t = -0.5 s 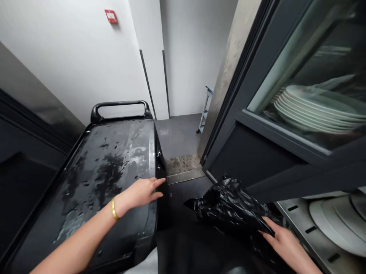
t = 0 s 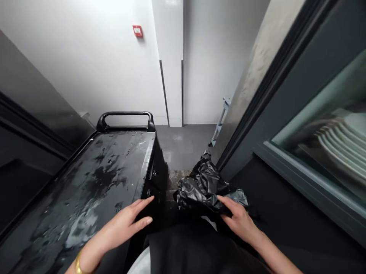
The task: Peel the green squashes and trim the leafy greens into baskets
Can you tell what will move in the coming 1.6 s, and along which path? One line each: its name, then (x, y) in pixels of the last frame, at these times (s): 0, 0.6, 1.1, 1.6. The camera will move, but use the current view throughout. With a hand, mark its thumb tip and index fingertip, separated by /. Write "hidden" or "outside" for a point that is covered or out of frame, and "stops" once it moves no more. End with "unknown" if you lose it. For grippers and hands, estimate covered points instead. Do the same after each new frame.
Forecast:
black plastic garbage bag: (203, 190) (162, 114) (158, 93) (156, 80)
left hand: (149, 214)/(152, 196) (159, 115)/(161, 117) unknown
right hand: (225, 211)/(213, 198) (170, 112)/(167, 115) (181, 83)/(179, 81) (162, 77)/(163, 81)

